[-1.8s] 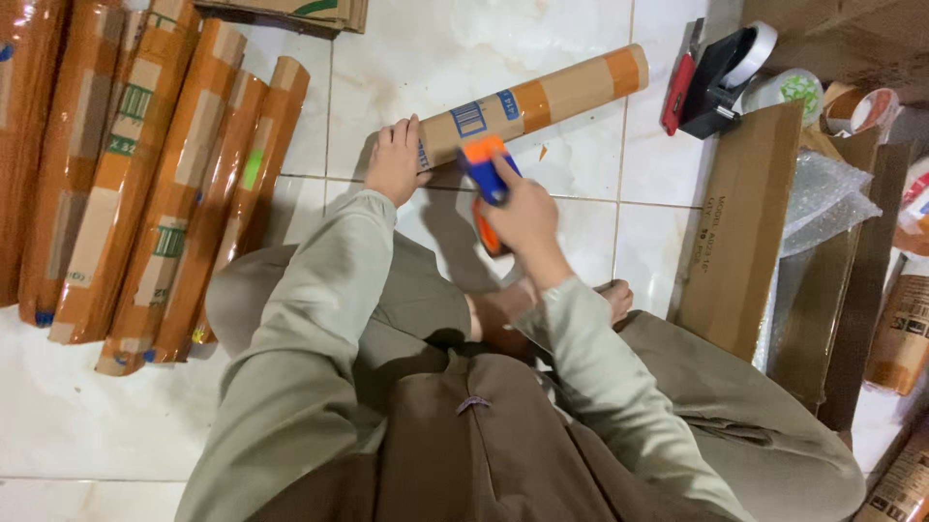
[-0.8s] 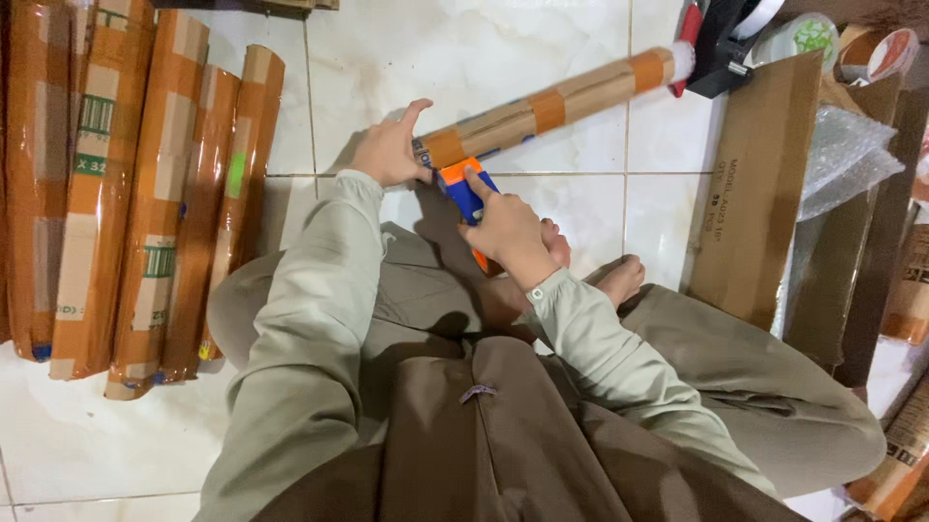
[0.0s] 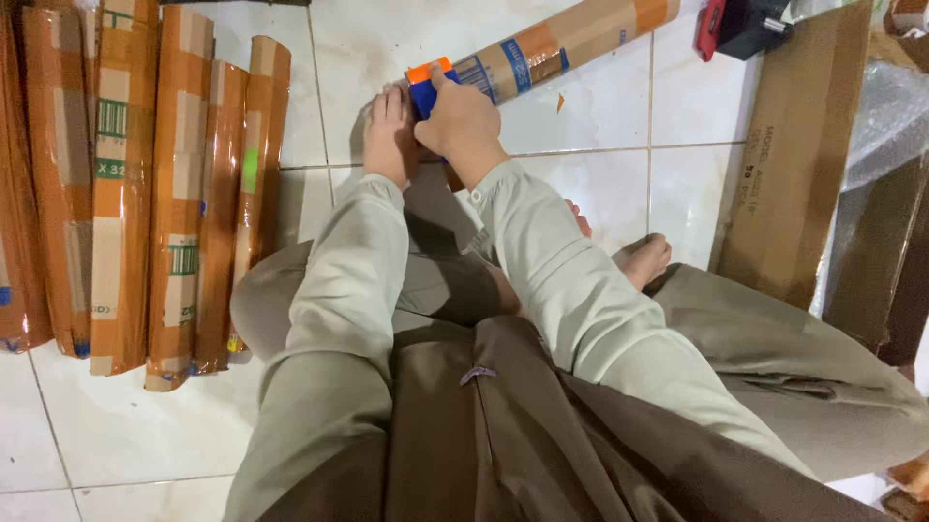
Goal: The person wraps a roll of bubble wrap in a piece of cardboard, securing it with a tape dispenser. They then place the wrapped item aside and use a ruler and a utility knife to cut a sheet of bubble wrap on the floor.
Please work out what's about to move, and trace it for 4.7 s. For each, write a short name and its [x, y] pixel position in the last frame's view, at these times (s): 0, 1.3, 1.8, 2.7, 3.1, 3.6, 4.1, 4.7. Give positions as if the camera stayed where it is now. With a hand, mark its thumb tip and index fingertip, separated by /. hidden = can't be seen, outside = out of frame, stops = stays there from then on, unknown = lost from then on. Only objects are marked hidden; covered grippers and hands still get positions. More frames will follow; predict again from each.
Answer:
cardboard-wrapped roll with orange tape: [534, 55] [528, 58] [524, 57] [510, 56] [501, 55] [504, 112] stops
blue and orange tape dispenser: [433, 99] [430, 104] [466, 173] [466, 179] [622, 219] [773, 236] [548, 99] [444, 34]
left hand: [424, 135]/[406, 84] [421, 148]/[408, 108] [423, 155]/[399, 97] [418, 142]/[407, 103] [416, 124]/[414, 69] [411, 81]/[440, 57] [424, 80]/outside [408, 52]/[423, 10]
right hand: [434, 132]/[436, 67] [422, 143]/[430, 81] [461, 212]/[464, 156] [468, 212]/[465, 171] [621, 252]/[624, 188] [757, 280]/[769, 184] [550, 130]/[531, 78] [465, 52]/[430, 19]

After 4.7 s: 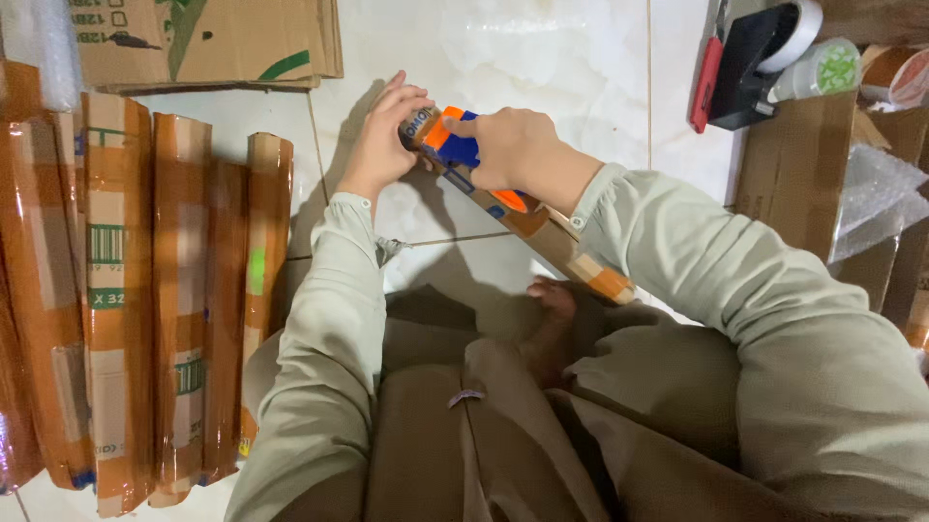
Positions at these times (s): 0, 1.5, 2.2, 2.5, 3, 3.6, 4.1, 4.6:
cardboard-wrapped roll with orange tape: [515, 210] [509, 196] [502, 201] [511, 198] outside outside [791, 195] [612, 148]
blue and orange tape dispenser: [464, 148] [641, 290] [678, 325] [705, 326] outside outside [821, 256] [638, 256]
left hand: [418, 149]/[435, 114] [488, 213]/[471, 130] [607, 292]/[611, 279] [604, 300]/[621, 288] outside outside [876, 115]/[873, 94] unknown
right hand: [489, 171]/[446, 129] [652, 333]/[632, 288] [694, 365]/[667, 323] [719, 368]/[692, 322] outside [911, 430]/outside [762, 308]/[845, 235] [641, 295]/[629, 239]

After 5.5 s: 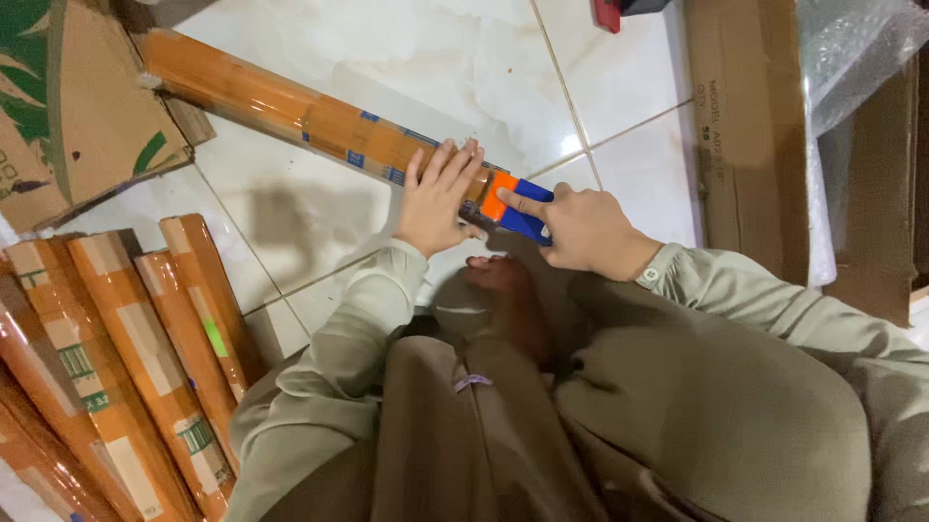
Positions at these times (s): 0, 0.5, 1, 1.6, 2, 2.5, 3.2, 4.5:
cardboard-wrapped roll with orange tape: [327, 125] [354, 131] [570, 200] [674, 324] [263, 182] [248, 114] [358, 113] [593, 287]
blue and orange tape dispenser: [520, 207] [574, 218] outside outside [577, 386] [497, 198] [557, 196] outside
left hand: [490, 252]/[484, 160] [496, 227]/[515, 175] [712, 307]/[720, 213] [645, 418]/[660, 231] [323, 129]/outside outside [532, 239]/[530, 154] [614, 402]/[571, 220]
right hand: [545, 256]/[510, 200] [577, 257]/[543, 208] [850, 345]/[788, 238] [832, 440]/[810, 324] [500, 288]/[423, 203] [518, 230]/[476, 181] [578, 247]/[543, 191] [821, 422]/[803, 329]

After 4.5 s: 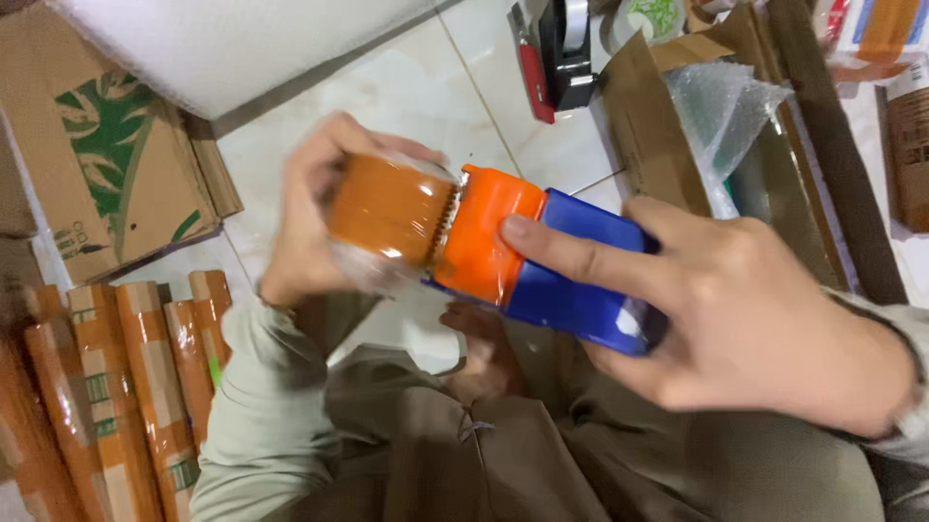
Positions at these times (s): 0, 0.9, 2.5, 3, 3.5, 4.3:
cardboard-wrapped roll with orange tape: [389, 215] [378, 192] [373, 257] [343, 285] [271, 289] [412, 250]
blue and orange tape dispenser: [552, 261] [558, 238] [609, 238] [609, 238] [589, 234] [603, 150]
left hand: [406, 287]/[379, 180] [366, 244]/[328, 130] [406, 288]/[328, 259] [187, 400]/[132, 365] [111, 355]/[75, 339] [491, 273]/[344, 235]
right hand: [602, 340]/[529, 244] [560, 254]/[538, 213] [462, 215]/[394, 193] [570, 107]/[530, 122] [559, 201]/[548, 168] [630, 228]/[612, 50]

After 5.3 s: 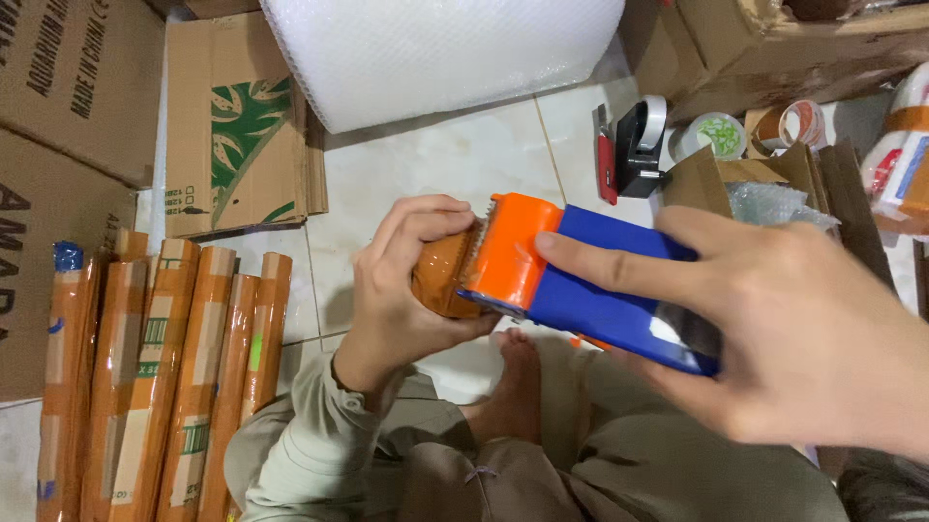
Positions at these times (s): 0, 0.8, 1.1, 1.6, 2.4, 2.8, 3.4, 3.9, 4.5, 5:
cardboard-wrapped roll with orange tape: [443, 276] [367, 214] [366, 201] [340, 219] [408, 249] [432, 255] [488, 264] [551, 241] [395, 198] [389, 231]
blue and orange tape dispenser: [588, 278] [460, 241] [443, 239] [479, 280] [522, 295] [567, 316] [667, 308] [670, 301] [481, 242] [549, 311]
left hand: [512, 308]/[466, 226] [364, 247]/[389, 191] [352, 169]/[349, 159] [236, 152]/[240, 153] [498, 294]/[501, 269] [546, 357]/[548, 279] [583, 332]/[606, 285] [565, 315]/[559, 212] [366, 150]/[348, 131] [277, 147]/[273, 133]
right hand: [624, 366]/[552, 248] [474, 313]/[452, 239] [450, 290]/[434, 227] [489, 318]/[466, 278] [544, 336]/[522, 299] [584, 353]/[559, 315] [694, 358]/[655, 301] [713, 389]/[652, 274] [496, 288]/[467, 230] [564, 341]/[537, 305]

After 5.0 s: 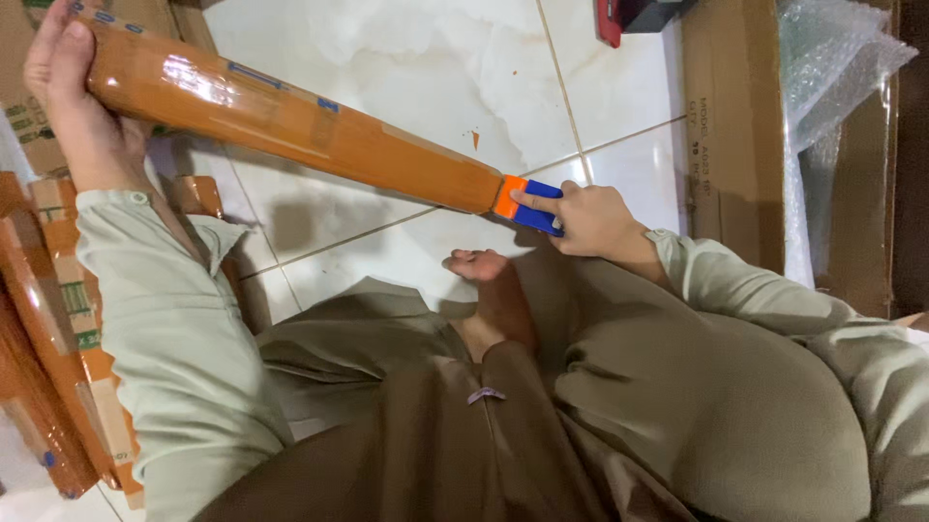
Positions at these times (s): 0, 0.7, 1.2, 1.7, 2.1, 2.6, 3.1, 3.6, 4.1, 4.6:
cardboard-wrapped roll with orange tape: [312, 130] [344, 120] [674, 157] [423, 63] [336, 53] [352, 84] [353, 153] [478, 308] [422, 262] [364, 308]
blue and orange tape dispenser: [531, 204] [527, 199] [848, 189] [565, 159] [488, 145] [510, 164] [623, 170] [638, 190] [663, 223] [663, 223]
left hand: [79, 23]/outside [475, 225]/[505, 161] [743, 256]/[777, 85] [413, 167]/outside [227, 66]/outside [254, 91]/outside [300, 207]/outside [546, 366]/[477, 183] [394, 386]/[263, 258] outside
right hand: [551, 239]/[518, 200] [549, 240]/[518, 193] [870, 322]/[835, 146] [596, 248]/[570, 146] [496, 200]/[470, 134] [528, 213]/[487, 155] [618, 190]/[605, 130] [509, 354]/[316, 198] [494, 238]/[416, 150] [654, 34]/outside

